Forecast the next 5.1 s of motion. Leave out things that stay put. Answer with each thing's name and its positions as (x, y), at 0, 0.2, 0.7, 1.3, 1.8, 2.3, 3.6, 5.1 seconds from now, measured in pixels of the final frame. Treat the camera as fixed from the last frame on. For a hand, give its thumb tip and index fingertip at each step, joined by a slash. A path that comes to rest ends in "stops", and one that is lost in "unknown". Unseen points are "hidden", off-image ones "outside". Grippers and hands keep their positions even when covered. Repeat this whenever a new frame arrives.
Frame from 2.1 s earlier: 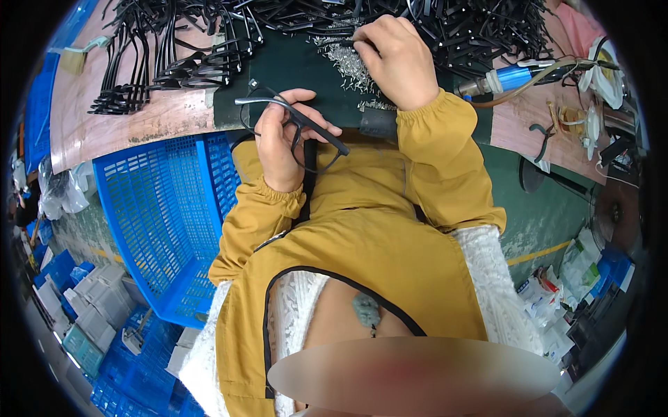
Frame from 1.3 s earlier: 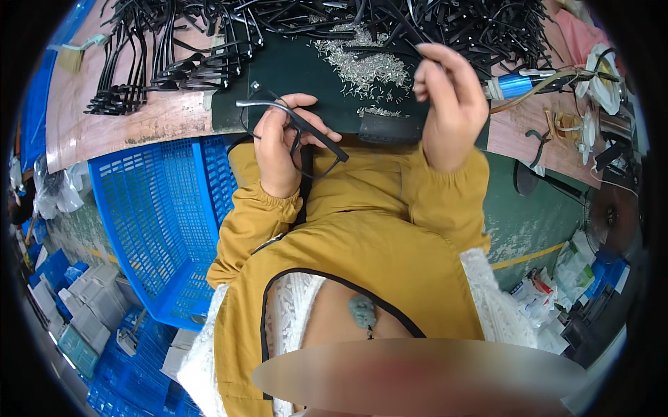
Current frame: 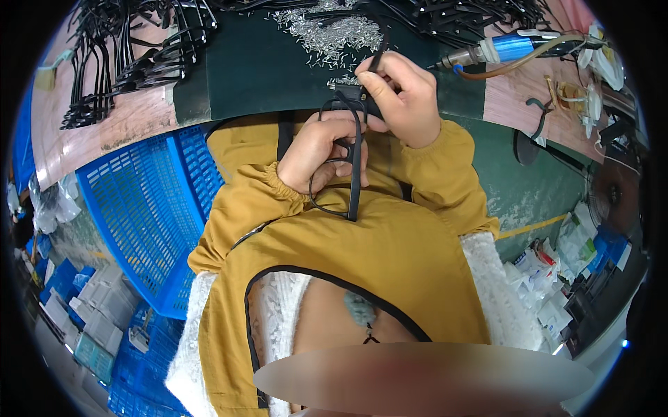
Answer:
blue and black electric screwdriver: (514, 47) (514, 47) (490, 29) (481, 27) (490, 44) (481, 42) (486, 61) (464, 53)
black eyeglass frame: (347, 156) (343, 141) (315, 133) (359, 168) (359, 165) (357, 163) (349, 165) (356, 161)
black eyeglass temple arm: (383, 36) (354, 32) (258, 40) (319, 66) (316, 68) (315, 67) (307, 56) (402, 159)
left hand: (355, 130)/(380, 129) (346, 101)/(371, 92) (312, 97)/(341, 86) (368, 134)/(375, 130) (372, 129)/(381, 125) (374, 128)/(381, 123) (352, 117)/(376, 126) (355, 150)/(377, 123)
right hand: (364, 79)/(363, 71) (461, 91)/(460, 79) (521, 16)/outside (508, 10)/outside (510, 12)/(500, 2) (488, 6)/(485, 3) (487, 37)/(483, 38) (456, 14)/(445, 24)

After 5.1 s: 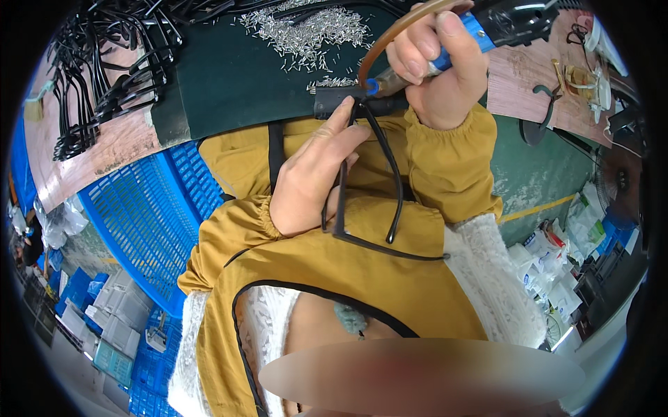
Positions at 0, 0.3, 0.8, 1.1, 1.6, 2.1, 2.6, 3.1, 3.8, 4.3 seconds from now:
blue and black electric screwdriver: (459, 44) (492, 77) (516, 73) (490, 50) (513, 60) (512, 76) (520, 41) (519, 46) (513, 27) (531, 54)
black eyeglass frame: (343, 172) (342, 170) (345, 175) (357, 178) (343, 172) (343, 169) (102, 217) (114, 152) hidden hidden
black eyeglass temple arm: (395, 167) (399, 174) (423, 153) (418, 150) (416, 154) (421, 154) (67, 156) (76, 119) hidden hidden
left hand: (343, 157)/(363, 129) (342, 152)/(365, 122) (347, 157)/(370, 130) (344, 161)/(377, 136) (343, 158)/(370, 132) (348, 157)/(366, 136) (108, 199)/(92, 196) (130, 115)/(132, 117) (90, 67)/(96, 91) outside
right hand: outside/(434, 9) (491, 30)/(467, 7) (458, 11)/(452, 10) (430, 1)/outside (459, 3)/(452, 1) (486, 43)/(473, 48) (520, 25)/(510, 8) (524, 33)/(512, 16) (536, 35)/(486, 6) outside

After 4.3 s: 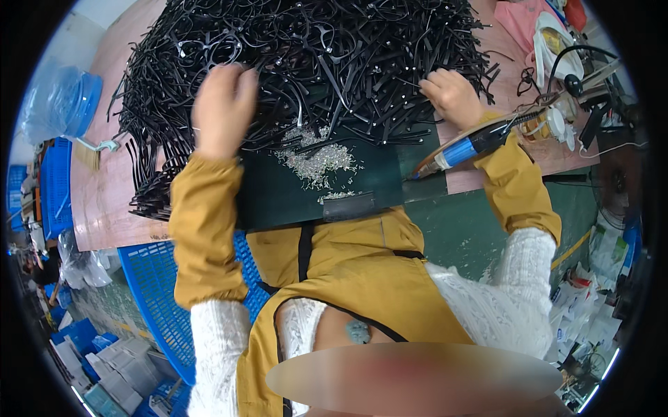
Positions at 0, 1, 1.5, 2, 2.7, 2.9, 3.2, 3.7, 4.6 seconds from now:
blue and black electric screwdriver: (459, 152) (459, 152) (459, 152) (459, 152) (459, 152) (459, 152) (459, 152) (459, 152) (405, 142)
black eyeglass frame: hidden (318, 192) (307, 219) (330, 246) (276, 219) (286, 222) (337, 247) (336, 246) (320, 236)
black eyeglass temple arm: hidden (360, 205) (391, 188) (393, 193) (345, 242) (347, 264) (334, 283) (357, 284) (301, 318)
black eyeglass temple arm: hidden hidden hidden hidden hidden (409, 171) (373, 184) (359, 176) (256, 179)
left hand: (247, 76)/(244, 70) (307, 199)/(305, 150) (327, 217)/(310, 203) (353, 248)/(332, 229) (250, 198)/(289, 189) (270, 196)/(304, 193) (341, 226)/(364, 226) (341, 229)/(362, 224) (313, 214)/(330, 203)
right hand: (429, 92)/(428, 89) (347, 209)/(347, 224) (364, 192)/(361, 189) (353, 192)/(354, 190) (247, 110)/(252, 100) (382, 163)/(375, 164) (355, 194)/(356, 188) (345, 202)/(345, 195) (421, 116)/(401, 98)

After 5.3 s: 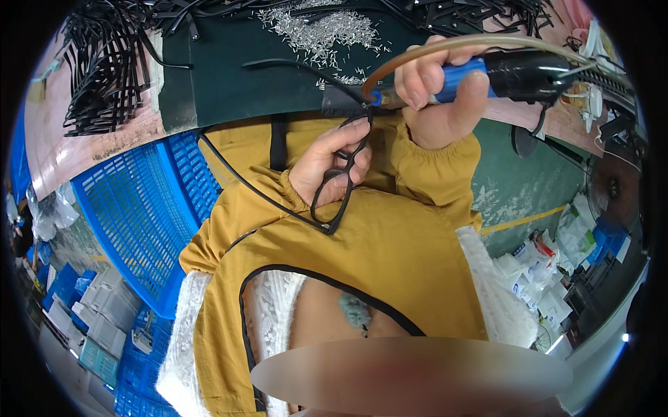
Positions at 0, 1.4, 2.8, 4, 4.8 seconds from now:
blue and black electric screwdriver: (464, 80) (457, 52) (511, 41) stops
black eyeglass frame: (348, 167) (320, 165) (203, 64) hidden (183, 65)
black eyeglass temple arm: (256, 191) (361, 251) (142, 37) hidden (138, 34)
black eyeglass temple arm: (308, 68) (406, 147) (241, 9) hidden (232, 23)
black eyeglass frame: hidden hidden hidden outside (301, 103)
left hand: (357, 121)/(374, 124) (337, 144)/(349, 130) (216, 61)/(204, 15) (291, 26)/outside (321, 89)/(306, 70)
right hand: (482, 85)/(454, 49) (480, 36)/(438, 3) (470, 1)/outside outside (388, 98)/(382, 85)

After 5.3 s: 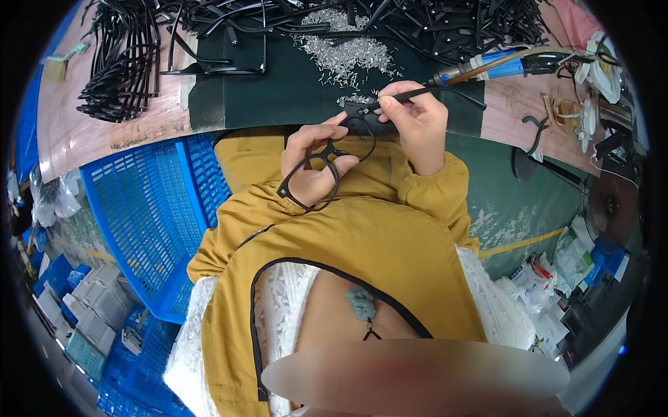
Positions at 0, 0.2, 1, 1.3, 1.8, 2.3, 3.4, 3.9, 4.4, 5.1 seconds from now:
blue and black electric screwdriver: (503, 64) (503, 64) (503, 64) (503, 64) (503, 64) (503, 64) (486, 71) (501, 69) (496, 57) (488, 46)
black eyeglass frame: (329, 156) (332, 159) (285, 123) (287, 117) (351, 168) (346, 160) (362, 175) (369, 120) (350, 114) (341, 107)
black eyeglass temple arm: (430, 90) (429, 88) (375, 162) (388, 165) (337, 232) (328, 256) (279, 242) (390, 238) (377, 217) (369, 216)
black eyeglass temple arm: hidden hidden hidden hidden (405, 89) (354, 66) (316, 77) (322, 14) (304, 16) (283, 12)
left hand: (357, 163)/(330, 130) (363, 166)/(339, 136) (293, 109)/(304, 88) (287, 97)/(313, 91) (362, 141)/(384, 144) (357, 130)/(380, 133) (376, 140)/(383, 138) (385, 89)/(389, 99) (367, 82)/(371, 77) (342, 66)/(357, 71)
right hand: (381, 98)/(380, 92) (379, 98)/(378, 93) outside outside (376, 108)/(378, 102) (391, 112)/(391, 106) (521, 51)/(495, 26) (541, 56)/(515, 28) (536, 37)/(507, 15) (523, 22)/(498, 8)

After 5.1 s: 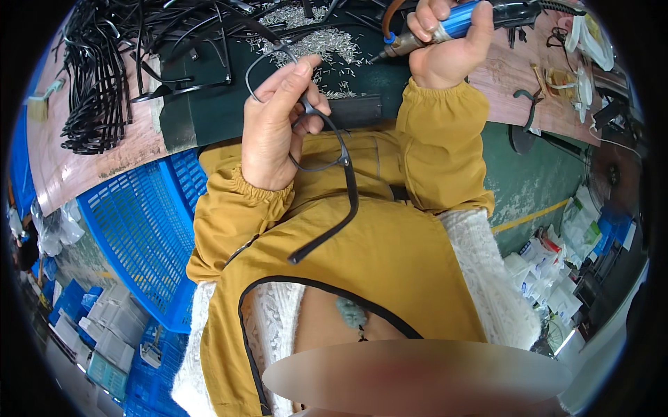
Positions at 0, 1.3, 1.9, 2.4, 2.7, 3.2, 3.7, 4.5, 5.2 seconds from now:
blue and black electric screwdriver: (459, 19) (418, 84) (458, 61) (432, 86) (455, 51) (433, 57) (429, 62) (478, 43) (479, 49)
black eyeglass frame: (306, 108) (340, 177) (340, 175) (339, 175) (335, 178) (313, 176) (313, 177) (158, 144) hidden
black eyeglass temple arm: (348, 219) (253, 222) (252, 220) (250, 219) (249, 239) (361, 253) (354, 258) (119, 89) hidden
black eyeglass temple arm: (230, 21) (290, 90) (294, 86) (293, 86) (286, 79) (394, 153) (385, 154) (216, 93) hidden
left hand: (299, 66)/(319, 67) (349, 138)/(362, 137) (349, 139)/(357, 137) (348, 137)/(360, 136) (341, 135)/(361, 139) (330, 151)/(346, 142) (323, 155)/(334, 144) (154, 128)/(120, 126) outside
right hand: outside (449, 83)/(406, 50) (495, 61)/(456, 33) (449, 97)/(416, 66) (497, 40)/(446, 23) (471, 39)/(418, 21) (468, 54)/(414, 41) (511, 41)/(480, 18) outside

